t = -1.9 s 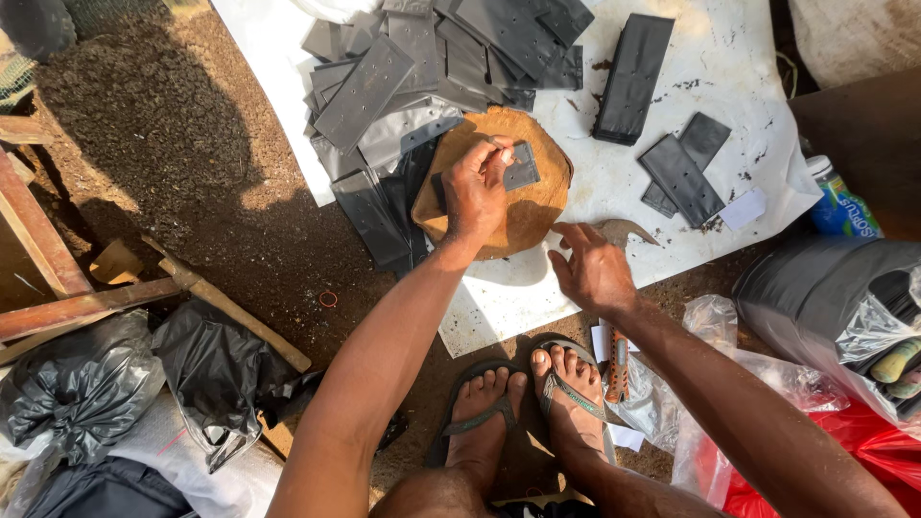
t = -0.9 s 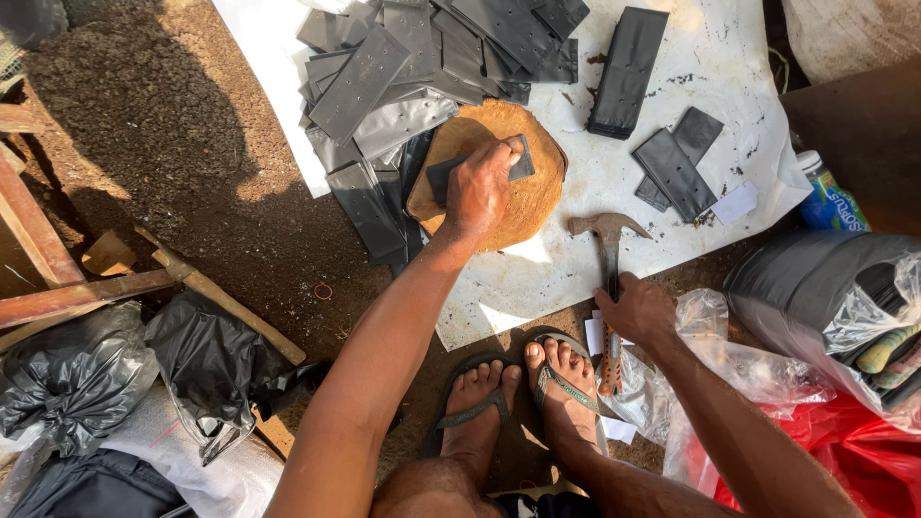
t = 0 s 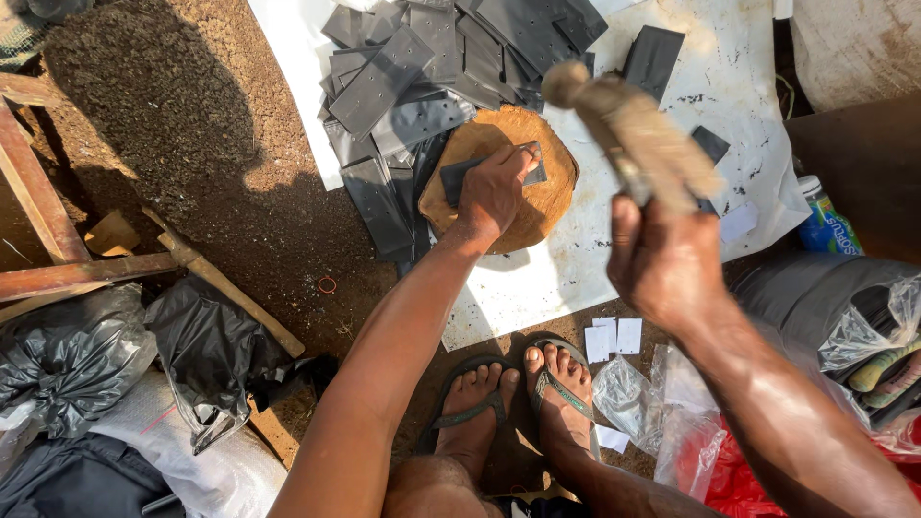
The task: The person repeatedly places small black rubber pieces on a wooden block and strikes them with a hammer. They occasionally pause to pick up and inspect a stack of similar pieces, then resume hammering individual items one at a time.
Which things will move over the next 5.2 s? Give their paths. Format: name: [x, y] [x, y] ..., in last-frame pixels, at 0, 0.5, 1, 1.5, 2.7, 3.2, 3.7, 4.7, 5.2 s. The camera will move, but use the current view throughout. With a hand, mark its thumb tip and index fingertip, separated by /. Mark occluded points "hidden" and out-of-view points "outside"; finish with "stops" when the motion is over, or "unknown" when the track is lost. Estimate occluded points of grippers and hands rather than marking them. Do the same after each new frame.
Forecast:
claw hammer with orange grip: [655, 209] [637, 264] [618, 329] [620, 319] [620, 319] [620, 319] [620, 319] [620, 319] [615, 311]
metal nail: hidden hidden [501, 114] hidden [499, 181] [472, 156] [444, 130] hidden hidden
thin bundle of black strips: [489, 176] [498, 179] [525, 193] [528, 260] hidden hidden hidden hidden hidden
thin bundle of black strips: [692, 191] [692, 191] [692, 191] [692, 191] [708, 199] [516, 182] [500, 169] [508, 161] [497, 163]
left hand: [528, 166]/[531, 157] [529, 162]/[533, 156] [511, 125]/[530, 131] [491, 164]/[496, 165] [532, 191]/[511, 190] [485, 184]/[450, 179] [469, 157]/[472, 140] [524, 142]/[523, 136] [534, 149]/[531, 146]
right hand: [624, 193]/[631, 167] [623, 232]/[623, 260] [605, 272]/[623, 272] [557, 240]/[571, 234] [707, 227]/[714, 219] [566, 180]/[561, 174] [562, 222]/[568, 180] [552, 256]/[563, 204] [600, 293]/[627, 298]

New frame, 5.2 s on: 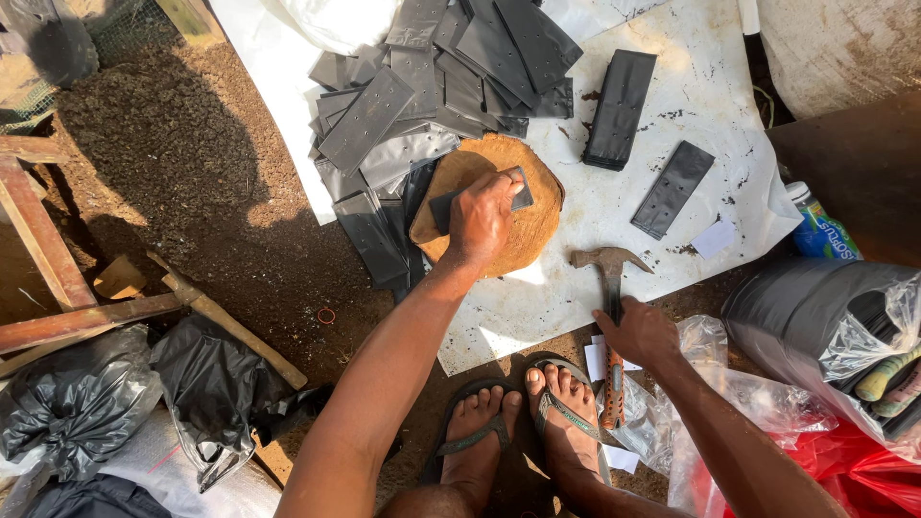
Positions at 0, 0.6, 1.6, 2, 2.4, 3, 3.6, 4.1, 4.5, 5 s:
claw hammer with orange grip: [613, 331] [628, 262] [626, 336] [611, 353] stops
metal nail: hidden hidden [442, 161] [443, 173] [444, 184] [445, 201] [463, 206] hidden hidden hidden
thin bundle of black strips: [482, 200] [481, 206] [482, 199] [506, 230] [514, 290] hidden hidden hidden hidden hidden
thin bundle of black strips: [672, 190] [672, 190] [672, 190] [672, 190] [672, 190] [678, 184] [684, 191] [513, 206] [515, 211] [499, 216]
left hand: [518, 183]/[515, 179] [515, 193]/[517, 187] [460, 165]/[473, 169] [492, 167]/[506, 186] [525, 223]/[526, 242] [461, 210]/[458, 206] [493, 218]/[475, 214] [467, 230]/[453, 188] [481, 215]/[451, 195] [458, 225]/[443, 213]
right hand: [597, 314]/[625, 316] [597, 246]/[611, 252] [603, 284]/[608, 307] [584, 279]/[598, 279] [539, 279]/[545, 270] [680, 155]/[683, 175] [669, 214]/[674, 217] [540, 232]/[547, 204] [546, 232]/[544, 223] [544, 212]/[539, 195]

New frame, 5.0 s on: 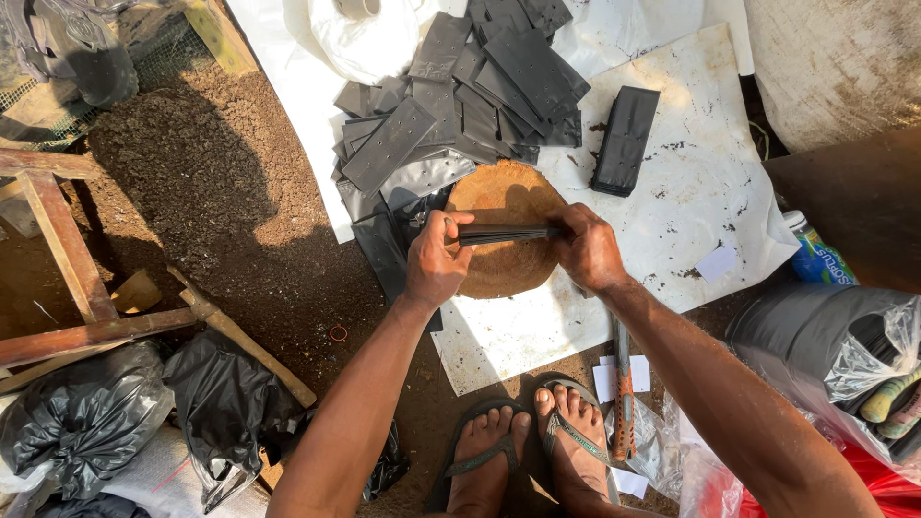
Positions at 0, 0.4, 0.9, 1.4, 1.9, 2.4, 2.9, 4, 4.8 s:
claw hammer with orange grip: [623, 363] [623, 363] [623, 363] [623, 363] [623, 363] [623, 363] [619, 363] [597, 272] [642, 354]
thin bundle of black strips: [509, 233] [499, 225] [495, 219] [492, 216] [492, 217] [490, 218] [490, 219] [488, 221] [478, 204]
left hand: [470, 241]/[456, 229] [467, 228]/[441, 223] [478, 198]/[480, 189] [516, 200]/[520, 189] [519, 203]/[523, 195] [519, 206]/[523, 199] [519, 212]/[525, 203] [509, 218]/[524, 208] [457, 177]/[470, 170]
right hand: [553, 230]/[548, 215] [544, 224]/[545, 221] [551, 259]/[537, 220] [550, 268]/[538, 220] [549, 270]/[537, 218] [550, 268]/[537, 220] [596, 315]/[629, 344] [580, 271]/[598, 280] [623, 325]/[630, 357]

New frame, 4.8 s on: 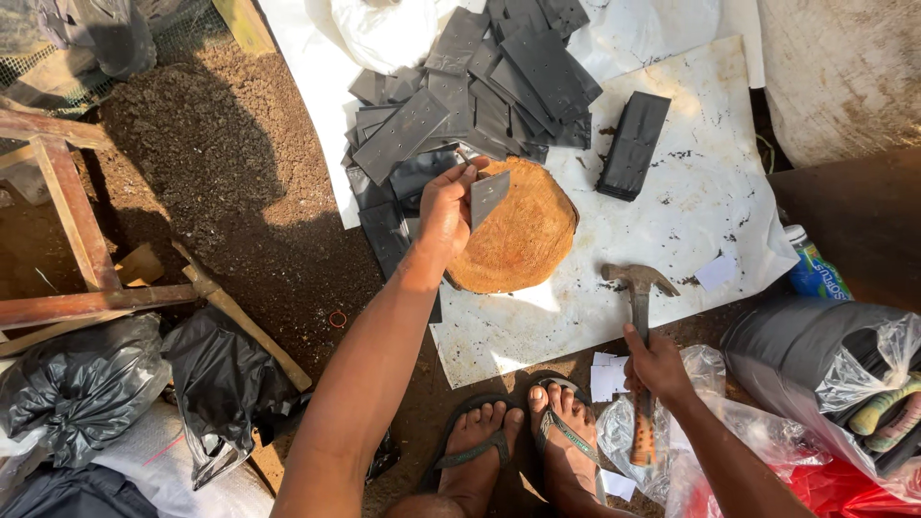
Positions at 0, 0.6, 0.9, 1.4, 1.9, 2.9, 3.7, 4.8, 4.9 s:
metal nail: [462, 158] [451, 196] [446, 212] [547, 271] [559, 320] stops
thin bundle of black strips: [488, 199] [521, 285] [544, 245] [523, 92] stops
thick stack of black strips: [633, 145] [633, 145] [633, 145] [633, 145] [633, 145] [669, 152] [642, 204] [518, 249] [525, 251]
left hand: [473, 167]/[486, 161] [534, 236]/[543, 241] [463, 203]/[466, 203] [560, 274]/[550, 282] [538, 268]/[519, 274] [728, 201]/[673, 156] [682, 229]/[713, 229] [523, 296]/[564, 274] [518, 289]/[562, 274]
right hand: [625, 326]/[630, 358] [546, 280]/[550, 270] [564, 240]/[571, 239] [555, 291]/[555, 276] [711, 328]/[717, 294] [617, 434]/[625, 416] [602, 442]/[606, 415] [627, 325]/[669, 300] [642, 329]/[683, 304]

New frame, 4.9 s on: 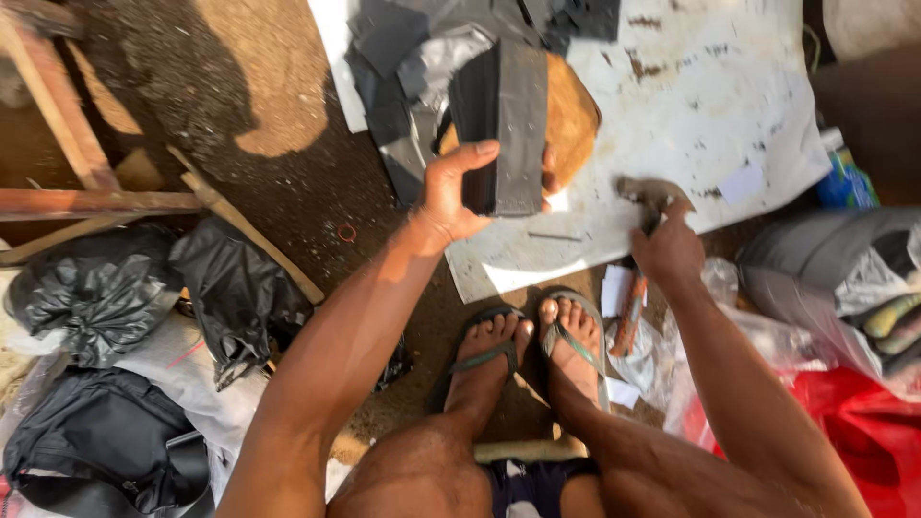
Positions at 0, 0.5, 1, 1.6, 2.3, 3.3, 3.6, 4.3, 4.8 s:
thick stack of black strips: [502, 129] [503, 87] [531, 67] [531, 68] [532, 71] [527, 79] [532, 106] [536, 145] [511, 104]
thin bundle of black strips: hidden hidden hidden hidden hidden hidden [581, 98] [671, 114] [714, 66]
left hand: [485, 145]/[538, 137] [493, 111]/[545, 88] [529, 59]/[550, 72] [562, 91]/[560, 94] [559, 114]/[557, 113] [558, 143]/[561, 125] [543, 152]/[562, 140] [539, 186]/[565, 170] [545, 142]/[554, 131]
right hand: [633, 232]/[679, 204] [610, 159]/[616, 158] [566, 99]/[566, 97] [570, 109]/[568, 103] [574, 109]/[573, 106] [571, 139]/[568, 116] [591, 143]/[581, 130] [706, 141]/[694, 138] [735, 163]/[733, 160]

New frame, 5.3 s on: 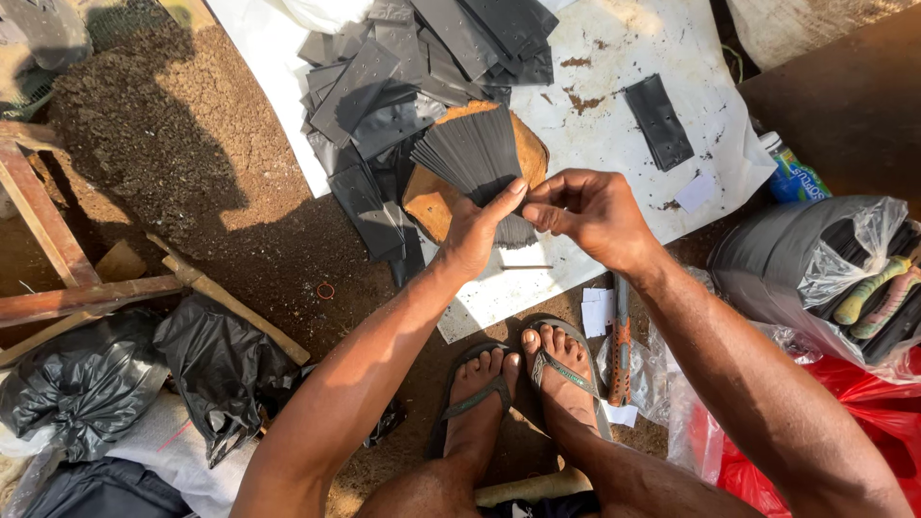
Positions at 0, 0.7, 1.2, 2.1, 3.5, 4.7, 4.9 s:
thick stack of black strips: [481, 170] [486, 174] [492, 173] [491, 171] [499, 211] [489, 167] [489, 169]
thin bundle of black strips: hidden hidden hidden hidden [571, 206] [602, 133] [602, 133]
left hand: [516, 188]/[525, 195] [520, 191]/[525, 205] [529, 228]/[535, 214] [518, 224]/[513, 224] [492, 252]/[532, 221] [521, 185]/[527, 194] [523, 187]/[528, 196]
right hand: [533, 212]/[534, 202] [537, 212]/[535, 201] [544, 208]/[543, 202] [537, 238]/[534, 207] [598, 204]/[587, 210] [532, 221]/[540, 213] [537, 222]/[540, 213]

